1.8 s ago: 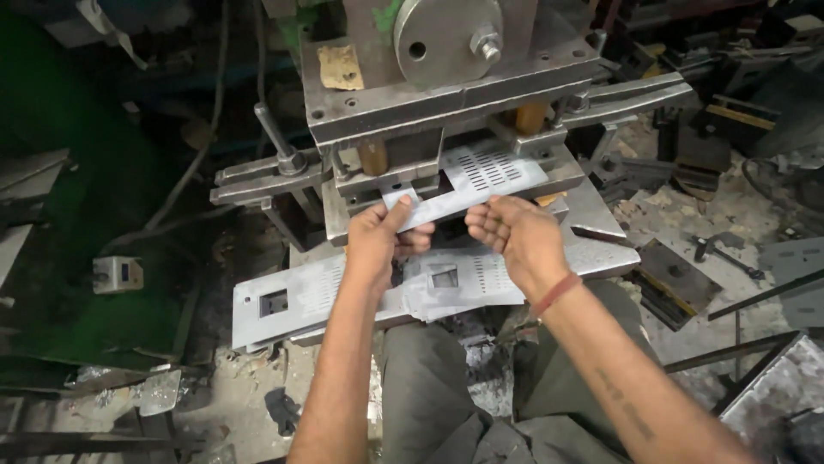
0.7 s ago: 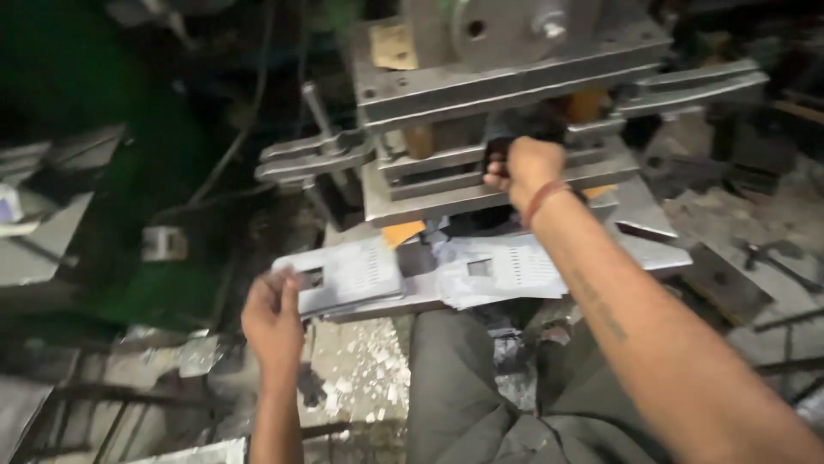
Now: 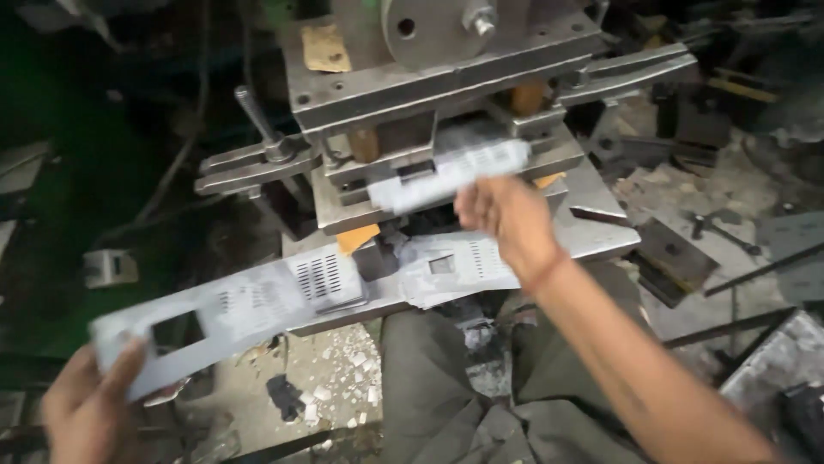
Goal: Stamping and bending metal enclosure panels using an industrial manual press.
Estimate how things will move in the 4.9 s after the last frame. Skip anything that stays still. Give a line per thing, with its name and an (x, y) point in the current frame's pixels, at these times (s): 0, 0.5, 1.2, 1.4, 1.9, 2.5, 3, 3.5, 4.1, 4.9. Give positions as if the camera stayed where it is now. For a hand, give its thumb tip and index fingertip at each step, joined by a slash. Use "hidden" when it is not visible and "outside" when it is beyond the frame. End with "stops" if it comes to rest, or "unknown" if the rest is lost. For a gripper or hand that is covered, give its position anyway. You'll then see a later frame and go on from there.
slotted metal panel: (451, 174) (464, 260) (464, 260) (464, 260) (464, 260) (464, 260) hidden hidden hidden hidden
slotted metal panel: (206, 325) (414, 278) (461, 126) (466, 125) hidden hidden (472, 235) (459, 272) stops
slotted metal panel: (322, 275) (322, 275) (322, 275) (322, 275) (322, 275) (237, 294) (236, 325) (467, 212) (457, 124) (460, 204)
left hand: (136, 345)/(129, 340) (354, 305)/(351, 287) (409, 241)/(416, 226) (413, 280)/(422, 265) (299, 308)/(300, 294) (205, 300)/(190, 309) (168, 386)/(173, 370) (406, 242)/(405, 234) (413, 290)/(420, 276) (258, 303)/(238, 314)
right hand: (488, 182)/(473, 187) (484, 309)/(476, 312) (470, 153)/(468, 141) (483, 139)/(476, 142) (472, 146)/(459, 140) (474, 139)/(456, 131) (506, 263)/(495, 264) (507, 239)/(496, 246) (468, 141)/(458, 140) (480, 141)/(465, 148)

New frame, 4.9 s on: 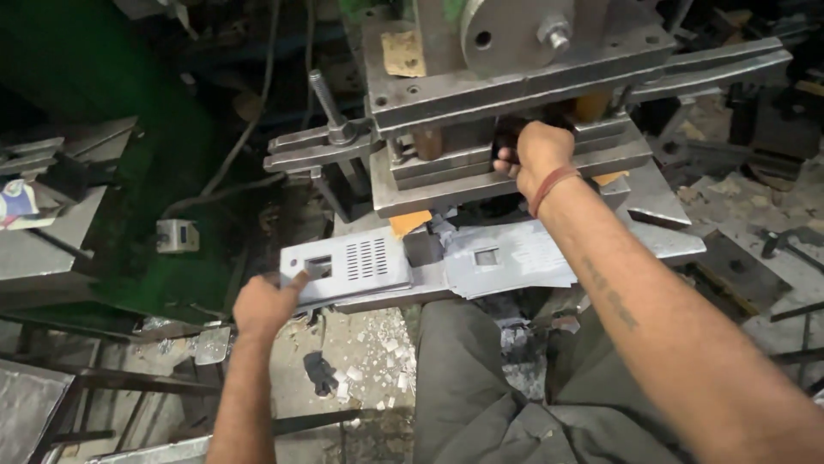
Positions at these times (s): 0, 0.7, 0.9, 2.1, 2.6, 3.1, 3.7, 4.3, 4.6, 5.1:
slotted metal panel: (505, 192) (503, 253) (503, 253) (503, 253) (503, 253) (503, 253) (503, 253) hidden hidden hidden
slotted metal panel: (345, 263) (366, 277) (471, 255) (527, 110) (522, 114) (514, 140) (504, 173) (507, 226) (508, 247) (508, 247)
slotted metal panel: hidden hidden (335, 262) (335, 262) (335, 262) (335, 262) (282, 276) (498, 234) (525, 147) (531, 105)
left hand: (303, 275)/(283, 285) (304, 308)/(299, 300) (411, 279)/(406, 262) (427, 324)/(430, 306) (430, 329)/(431, 310) (291, 266)/(250, 262) (226, 294)/(218, 290) (428, 256)/(421, 243) (447, 183)/(450, 176) (426, 295)/(430, 279)
right hand: (534, 132)/(518, 139) (545, 280)/(539, 302) (526, 293)/(517, 291) (540, 127)/(530, 117) (536, 134)/(520, 126) (528, 127)/(514, 130) (544, 197)/(541, 213) (532, 277)/(522, 278) (545, 164)/(534, 168) (532, 130)/(518, 124)

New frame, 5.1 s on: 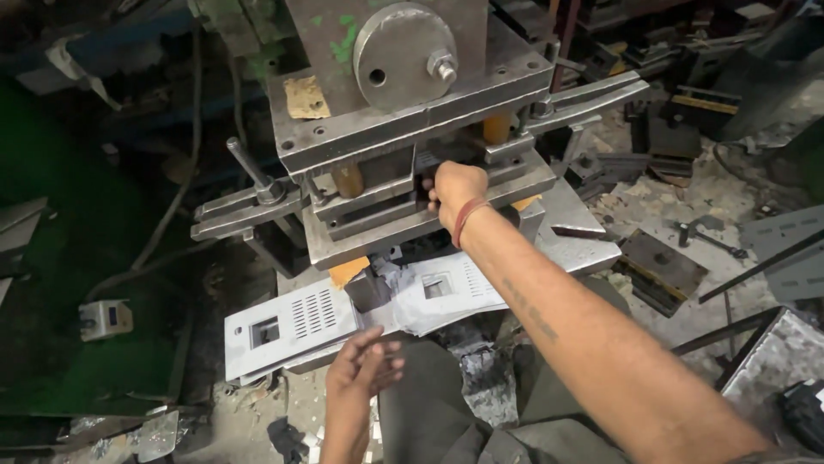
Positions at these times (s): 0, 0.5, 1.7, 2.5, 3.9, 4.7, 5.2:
slotted metal panel: (438, 157) hidden (456, 297) (456, 297) hidden hidden hidden
slotted metal panel: (290, 324) (283, 325) (399, 283) (429, 161) (449, 283) (446, 294) (446, 294)
slotted metal panel: hidden hidden (260, 345) (260, 345) (240, 375) (432, 193) (440, 161)
left hand: (374, 350)/(378, 332) (245, 345)/(217, 361) (329, 329)/(314, 319) (377, 346)/(378, 329) (174, 449)/(173, 436) (381, 264)/(387, 252) (379, 342)/(387, 325)
right hand: (447, 176)/(434, 172) (444, 175)/(427, 176) (453, 317)/(436, 308) (439, 178)/(423, 175) (483, 301)/(473, 312) (457, 191)/(450, 201) (449, 178)/(441, 170)

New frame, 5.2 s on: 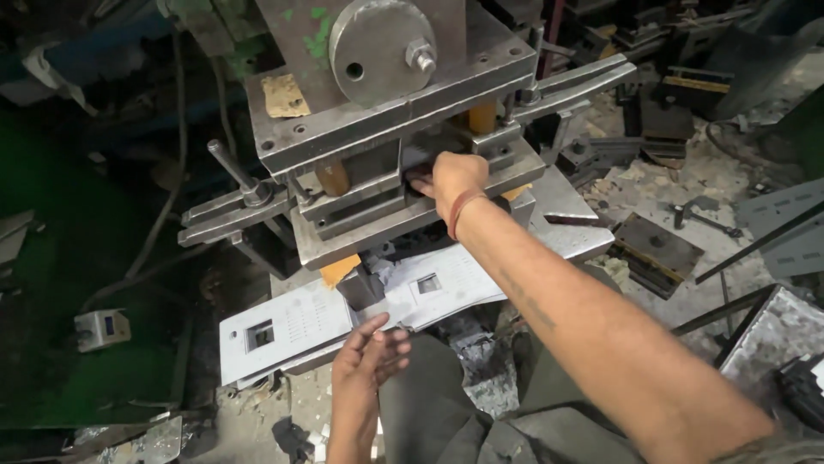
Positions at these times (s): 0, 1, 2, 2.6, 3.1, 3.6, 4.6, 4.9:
slotted metal panel: (431, 148) hidden (435, 281) (435, 281) (435, 281) (435, 281) hidden hidden
slotted metal panel: (285, 329) (249, 330) (427, 210) (421, 149) (416, 159) (410, 170) (439, 278) (439, 278)
slotted metal panel: hidden hidden (276, 329) (276, 329) (285, 326) (266, 334) (425, 179) (421, 147)
left hand: (378, 332)/(386, 315) (204, 353)/(183, 368) (370, 237)/(375, 230) (359, 345)/(364, 328) (243, 352)/(218, 362) (218, 361)/(193, 395) (374, 236)/(372, 226) (386, 312)/(389, 294)
right hand: (441, 165)/(434, 157) (441, 164)/(426, 162) (465, 219)/(456, 221) (425, 162)/(407, 169) (431, 171)/(413, 174) (433, 179)/(421, 181) (451, 188)/(443, 191) (432, 161)/(424, 157)

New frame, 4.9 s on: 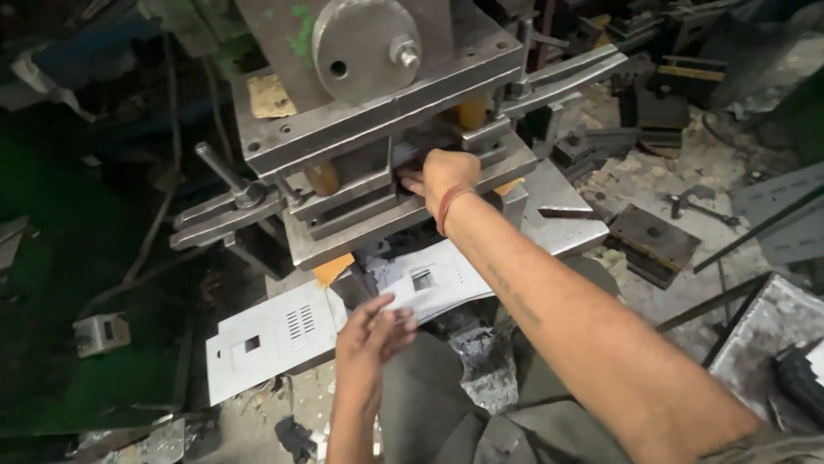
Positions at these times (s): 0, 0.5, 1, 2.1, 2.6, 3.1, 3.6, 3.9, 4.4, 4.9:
slotted metal panel: (418, 148) (412, 153) (423, 158) (438, 283) (438, 283) (438, 283) (438, 283) hidden hidden hidden
slotted metal panel: (272, 339) (272, 339) (242, 368) (424, 150) (411, 152) (410, 181) (410, 222) (425, 290) stops
slotted metal panel: hidden hidden (276, 323) (276, 323) (276, 323) (268, 339) (267, 338) (212, 362) (416, 229) (414, 150)
left hand: (386, 314)/(389, 296) (251, 357)/(248, 345) (182, 390)/(179, 396) (371, 253)/(380, 241) (270, 348)/(269, 332) (244, 353)/(232, 360) (231, 353)/(207, 385) (156, 385)/(148, 385) (372, 255)/(371, 248) (364, 314)/(370, 298)
right hand: (430, 162)/(422, 158) (427, 171)/(413, 168) (442, 172)/(430, 172) (441, 171)/(430, 166) (429, 171)/(413, 172) (439, 166)/(433, 167) (458, 230)/(453, 236) (484, 304)/(481, 323) (466, 248)/(454, 246) (429, 167)/(418, 161)

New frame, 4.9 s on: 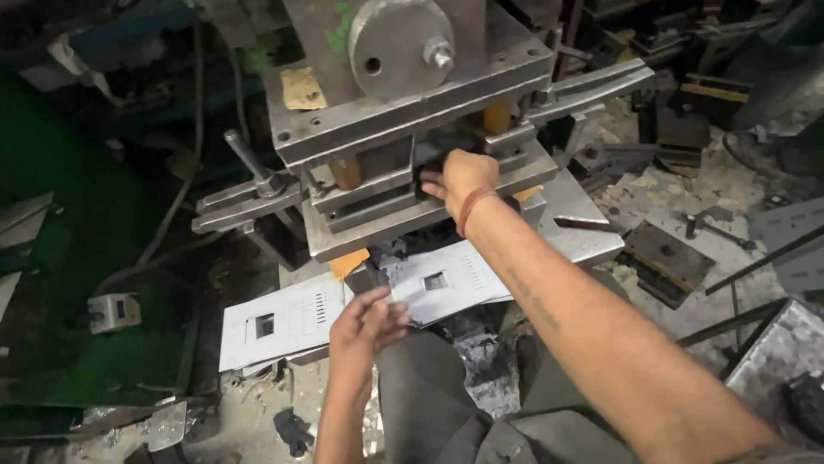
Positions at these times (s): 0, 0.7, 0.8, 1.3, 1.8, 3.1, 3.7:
slotted metal panel: (440, 146) (437, 155) (437, 157) (463, 272) (455, 282) stops
slotted metal panel: (283, 321) (283, 317) (294, 318) (267, 327) (410, 272) (431, 157) (440, 176)
left hand: (381, 305)/(387, 290) (251, 330)/(222, 348) (245, 335)/(232, 347) (223, 342)/(193, 363) (352, 307)/(344, 296) (258, 333)/(233, 336) (233, 340)/(210, 353)
right hand: (453, 164)/(441, 158) (447, 164)/(434, 162) (450, 163)/(436, 162) (500, 291)/(495, 308) (457, 303)/(445, 311) (451, 171)/(436, 171) (463, 178)/(448, 183)

